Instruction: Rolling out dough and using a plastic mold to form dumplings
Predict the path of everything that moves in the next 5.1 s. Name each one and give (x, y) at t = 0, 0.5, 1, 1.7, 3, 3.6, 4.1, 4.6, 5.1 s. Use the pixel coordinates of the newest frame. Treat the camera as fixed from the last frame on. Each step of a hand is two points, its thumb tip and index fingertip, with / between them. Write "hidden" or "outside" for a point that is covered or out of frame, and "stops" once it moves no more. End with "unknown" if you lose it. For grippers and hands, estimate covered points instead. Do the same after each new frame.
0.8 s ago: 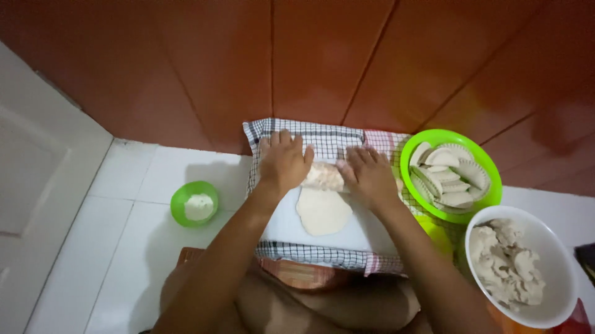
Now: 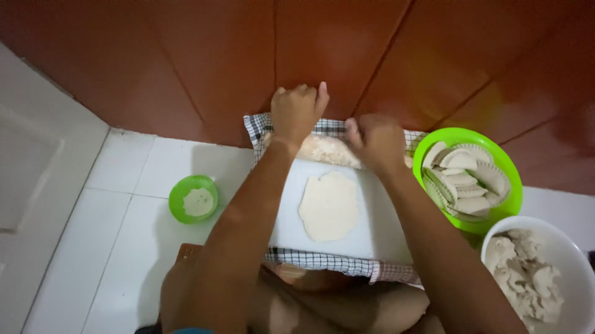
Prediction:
wooden rolling pin: (333, 150) (326, 180) (330, 184) (326, 230) (319, 261) (358, 156) (334, 127) stops
yellow-green plastic dumpling mold: (443, 247) (443, 247) (443, 247) (443, 247) (443, 247) (443, 247) (443, 247) (433, 245) (396, 220)
left hand: (325, 88)/(312, 104) (334, 145)/(314, 162) (322, 145)/(310, 142) (325, 244)/(302, 202) (240, 234)/(248, 226) (328, 204)/(305, 185) (321, 195)/(312, 191) (331, 190)/(317, 182) (336, 182)/(329, 176)
right hand: (345, 123)/(359, 133) (337, 171)/(345, 170) (359, 158)/(360, 147) (352, 243)/(358, 212) (359, 278)/(364, 264) (373, 191)/(389, 161) (391, 192)/(395, 178) (421, 273)/(426, 260) (384, 244)/(393, 231)

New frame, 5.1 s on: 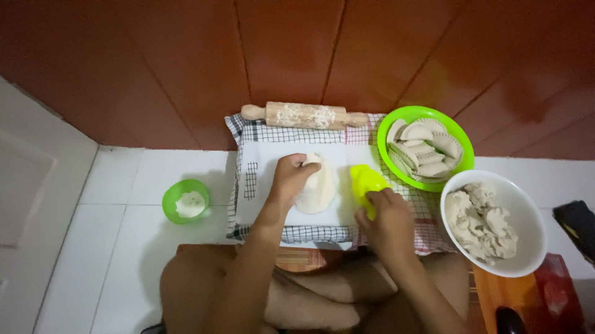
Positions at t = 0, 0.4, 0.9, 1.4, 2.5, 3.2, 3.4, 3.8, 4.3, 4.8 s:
flat round dough sheet: (317, 186) (308, 168) (302, 189) (305, 183) (309, 185) (309, 185) (306, 185) (309, 184) (310, 180) (315, 180)
yellow-green plastic dumpling mold: (369, 188) (341, 179) hidden hidden hidden hidden hidden (305, 183) stops
left hand: (314, 163)/(308, 160) (321, 150)/(318, 144) (288, 169)/(286, 168) (289, 166)/(289, 160) (294, 165)/(289, 162) (291, 167)/(289, 163) (290, 164)/(282, 163) (289, 173)/(281, 170) (292, 179)/(280, 182) (301, 169)/(287, 163)
right hand: (361, 210)/(368, 198) (333, 204)/(334, 191) (316, 185)/(310, 172) (319, 178)/(318, 162) (324, 181)/(329, 168) (325, 179)/(328, 166) (324, 181)/(339, 164) (324, 189)/(339, 169) (325, 187)/(339, 169) (322, 188)/(333, 171)

